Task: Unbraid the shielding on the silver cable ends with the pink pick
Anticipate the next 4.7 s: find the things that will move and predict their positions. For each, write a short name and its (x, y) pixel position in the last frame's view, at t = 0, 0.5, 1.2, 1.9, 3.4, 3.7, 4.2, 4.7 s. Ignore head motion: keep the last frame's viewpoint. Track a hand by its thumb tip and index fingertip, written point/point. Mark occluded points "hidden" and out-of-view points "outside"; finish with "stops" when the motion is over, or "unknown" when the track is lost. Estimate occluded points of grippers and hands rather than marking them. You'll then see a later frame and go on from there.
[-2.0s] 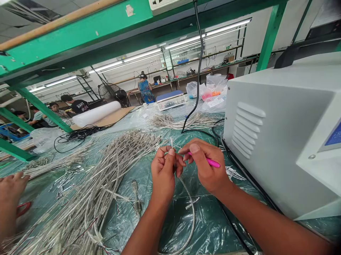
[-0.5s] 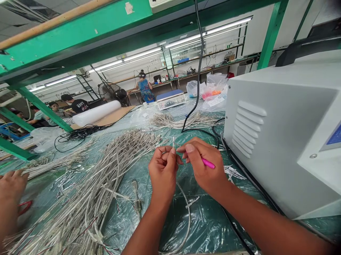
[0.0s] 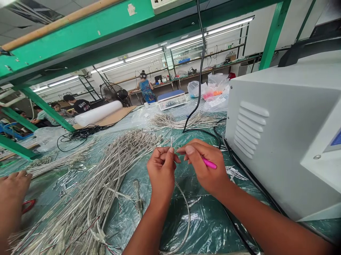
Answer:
pink pick: (207, 163) (206, 161) (217, 147) (209, 159) (212, 155) (209, 162) stops
right hand: (186, 148)/(178, 157) (187, 146)/(184, 162) (203, 133)/(191, 135) (188, 144)/(180, 150) (195, 140)/(184, 146) (188, 149)/(184, 164) stops

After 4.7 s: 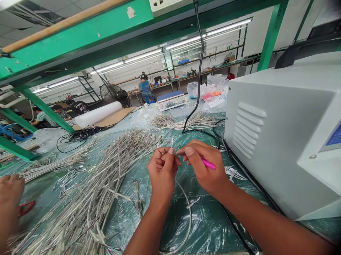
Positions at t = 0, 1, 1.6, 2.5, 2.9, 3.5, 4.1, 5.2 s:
pink pick: (205, 163) (209, 163) (206, 164) (211, 153) (206, 165) stops
right hand: (186, 150)/(184, 165) (192, 145)/(182, 153) (185, 151)/(183, 165) (198, 137)/(187, 142) (186, 151)/(179, 164) (185, 152)/(180, 164) (187, 150)/(184, 165) (185, 153)/(183, 165)

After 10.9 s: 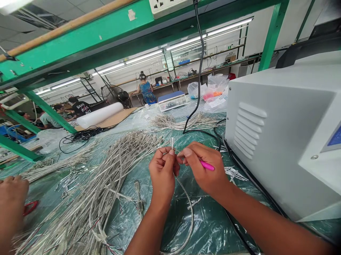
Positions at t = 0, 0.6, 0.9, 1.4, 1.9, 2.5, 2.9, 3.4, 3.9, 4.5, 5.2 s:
pink pick: (204, 164) (204, 164) (205, 161) (208, 164) (207, 163) (205, 162) (206, 155) (207, 164) (205, 164) (204, 160) (208, 165)
left hand: (175, 150)/(174, 152) (175, 150)/(174, 152) (176, 150)/(176, 153) (175, 150)/(175, 152) (176, 151)/(178, 151) (177, 150)/(179, 151) (180, 151)/(181, 153) (176, 150)/(176, 152) (176, 150)/(177, 152) (180, 151)/(180, 153) (174, 150)/(176, 151)
right hand: (185, 151)/(186, 167) (186, 150)/(186, 165) (186, 147)/(183, 157) (188, 149)/(188, 166) (187, 148)/(190, 164) (187, 147)/(190, 163) (193, 139)/(189, 150) (188, 149)/(189, 167) (186, 150)/(190, 167) (188, 144)/(183, 154) (188, 150)/(186, 166)

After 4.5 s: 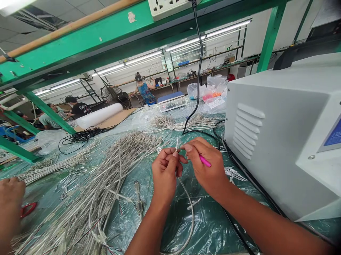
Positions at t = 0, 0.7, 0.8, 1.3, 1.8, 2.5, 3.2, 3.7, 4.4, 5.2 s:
pink pick: (203, 160) (207, 165) (206, 166) (203, 165) (207, 157) (208, 164) (208, 164) (206, 164) (209, 153) (211, 161)
left hand: (180, 151)/(180, 154) (174, 151)/(176, 151) (174, 151)/(176, 152) (175, 152)/(176, 152) (182, 153)/(181, 150) (178, 152)/(176, 149) (179, 152)/(177, 150) (180, 151)/(177, 150) (184, 153)/(182, 151) (181, 152)/(181, 146)
right hand: (187, 145)/(182, 154) (187, 150)/(186, 166) (186, 151)/(188, 170) (184, 151)/(188, 169) (193, 141)/(187, 148) (188, 148)/(191, 167) (188, 149)/(190, 168) (187, 149)/(191, 169) (197, 136)/(191, 145) (192, 145)/(194, 164)

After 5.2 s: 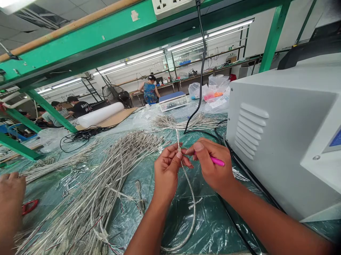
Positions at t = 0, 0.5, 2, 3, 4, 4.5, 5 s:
pink pick: (214, 160) (215, 161) (218, 159) (216, 162) (225, 150) (220, 162) (220, 162)
right hand: (195, 144)/(197, 164) (195, 145)/(197, 164) (198, 144)/(191, 157) (197, 146)/(198, 165) (212, 130)/(200, 137) (200, 146)/(192, 159) (200, 146)/(193, 159)

